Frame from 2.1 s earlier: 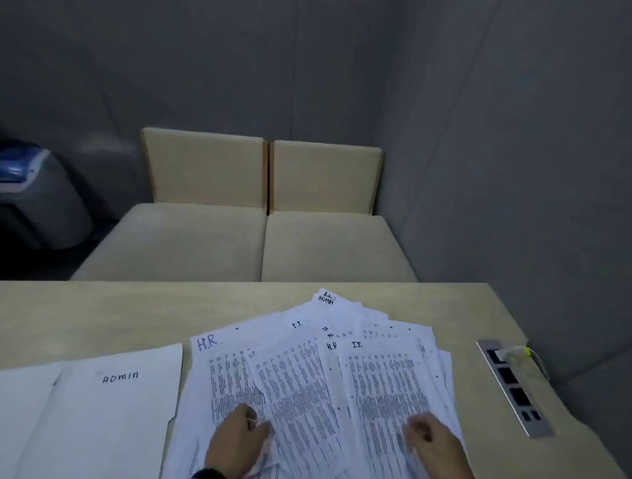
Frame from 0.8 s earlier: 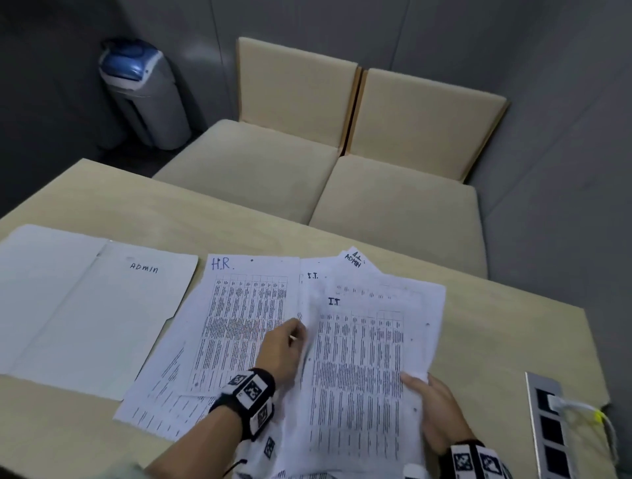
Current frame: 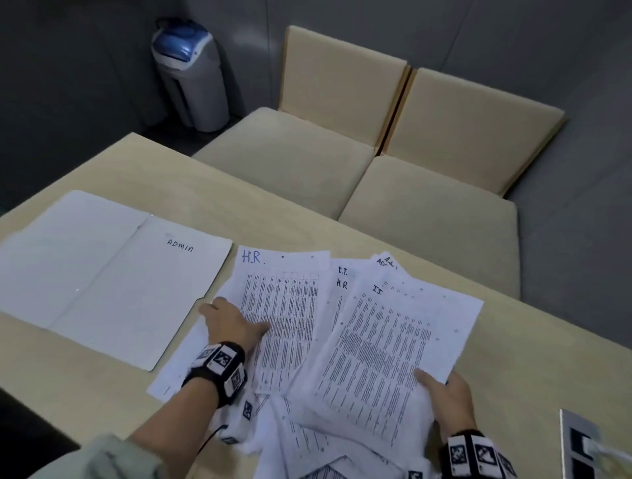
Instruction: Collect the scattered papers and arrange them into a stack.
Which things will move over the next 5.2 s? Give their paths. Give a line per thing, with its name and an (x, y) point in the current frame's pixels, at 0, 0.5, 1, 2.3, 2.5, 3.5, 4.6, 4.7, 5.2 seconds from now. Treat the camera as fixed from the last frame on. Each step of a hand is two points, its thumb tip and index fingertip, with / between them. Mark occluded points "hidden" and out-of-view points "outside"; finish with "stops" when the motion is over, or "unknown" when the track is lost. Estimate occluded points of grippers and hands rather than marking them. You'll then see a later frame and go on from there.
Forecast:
stack of printed papers: (380, 360) (473, 346) (369, 388) (392, 378) (387, 379) (415, 378) (416, 367) (423, 364) (505, 370)
left hand: (272, 325)/(223, 308) (297, 310)/(290, 295) (305, 328)/(282, 336) (340, 291)/(336, 291) (313, 306)/(288, 302) (345, 294)/(329, 287) (319, 348)/(314, 326) (322, 359)/(320, 344) (339, 391)/(322, 359)
right hand: (417, 374)/(420, 369) (490, 366)/(479, 371) (403, 393)/(418, 382) (425, 378)/(425, 368) (421, 381)/(420, 373) (441, 382)/(438, 382) (443, 374)/(440, 375) (447, 377)/(440, 379) (551, 390)/(503, 381)

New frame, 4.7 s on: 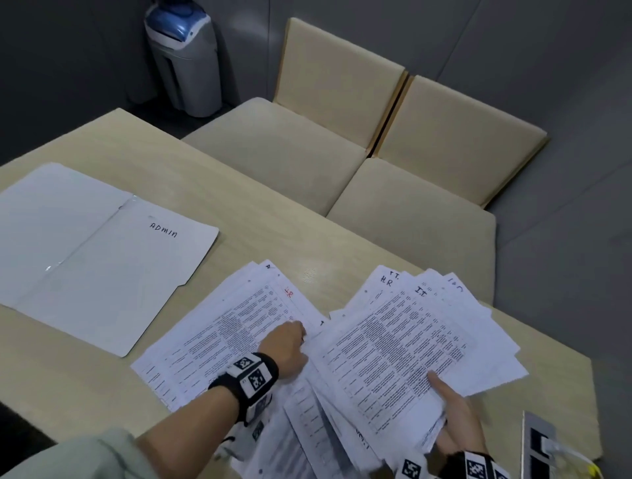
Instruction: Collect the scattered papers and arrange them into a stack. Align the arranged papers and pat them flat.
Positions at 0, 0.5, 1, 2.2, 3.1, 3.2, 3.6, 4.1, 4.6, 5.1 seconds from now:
stack of printed papers: (400, 360) (477, 368) (382, 410) (272, 327) (257, 279) (259, 284) (253, 300) (260, 306) (295, 281) (306, 286)
left hand: (302, 352)/(301, 337) (317, 384)/(302, 353) (291, 348)/(291, 329) (239, 315)/(259, 279) (238, 237)/(215, 199) (237, 242)/(217, 198) (250, 204)/(251, 178) (233, 205)/(225, 208) (255, 243)/(273, 167) (214, 232)/(220, 234)
right hand: (422, 374)/(415, 376) (517, 388)/(474, 379) (410, 435)/(406, 428) (304, 330)/(310, 332) (298, 293)/(316, 265) (299, 297)/(320, 265) (297, 312)/(314, 286) (312, 317)/(318, 305) (326, 280)/(323, 292) (363, 314)/(374, 290)

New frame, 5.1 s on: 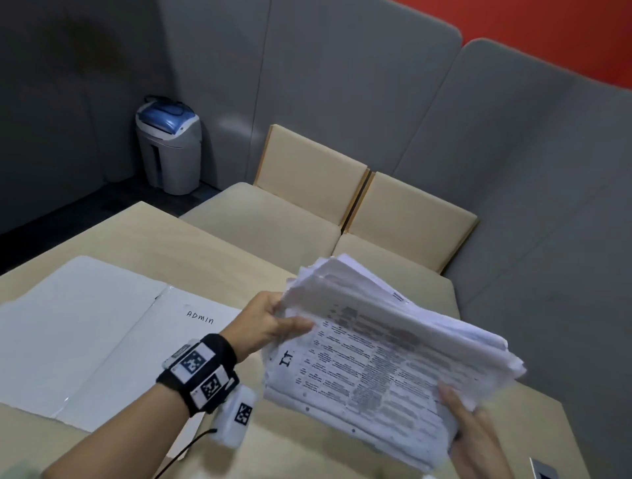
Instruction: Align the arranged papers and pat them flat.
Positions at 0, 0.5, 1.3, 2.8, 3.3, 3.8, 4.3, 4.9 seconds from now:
stack of printed papers: (385, 365) (342, 374) (342, 373) (348, 352) (348, 349) (349, 355) (347, 345) (350, 340)
left hand: (310, 326)/(303, 325) (299, 356)/(289, 334) (294, 282)/(283, 284) (303, 273)/(289, 273) (320, 316)/(300, 292) (304, 273)/(306, 291) (305, 272)/(303, 283) (304, 319)/(287, 346)
right hand: (432, 385)/(431, 364) (385, 411)/(384, 409) (372, 419)/(372, 419) (350, 401)/(368, 380) (362, 379)/(375, 369) (375, 371)/(390, 352) (392, 367)/(402, 337) (411, 358)/(415, 352)

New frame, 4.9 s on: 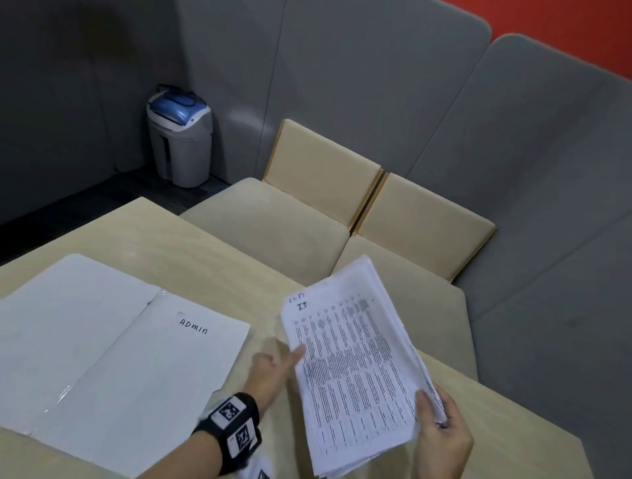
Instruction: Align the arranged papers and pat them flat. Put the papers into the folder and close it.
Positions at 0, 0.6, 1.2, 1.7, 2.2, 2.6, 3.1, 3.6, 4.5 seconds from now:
stack of printed papers: (354, 365) (370, 356) (356, 376) (357, 375) (353, 375) (365, 374) (321, 393) (200, 371) (179, 373)
white folder labeled ADMIN: (104, 363) (104, 363) (104, 363) (104, 363) (104, 363) (104, 363) (104, 363) (104, 363) (98, 350)
left hand: (303, 340)/(284, 364) (331, 356)/(326, 338) (336, 289)/(319, 300) (323, 284)/(324, 302) (333, 358)/(313, 323) (313, 351)/(312, 326) (268, 357)/(270, 352) (139, 367)/(110, 391) (23, 246)/(27, 274)
right hand: (421, 392)/(426, 386) (388, 390)/(395, 378) (369, 410)/(390, 380) (363, 399)/(377, 372) (367, 397)/(379, 380) (367, 411)/(371, 399) (344, 408)/(343, 386) (248, 389)/(240, 376) (204, 402)/(210, 398)

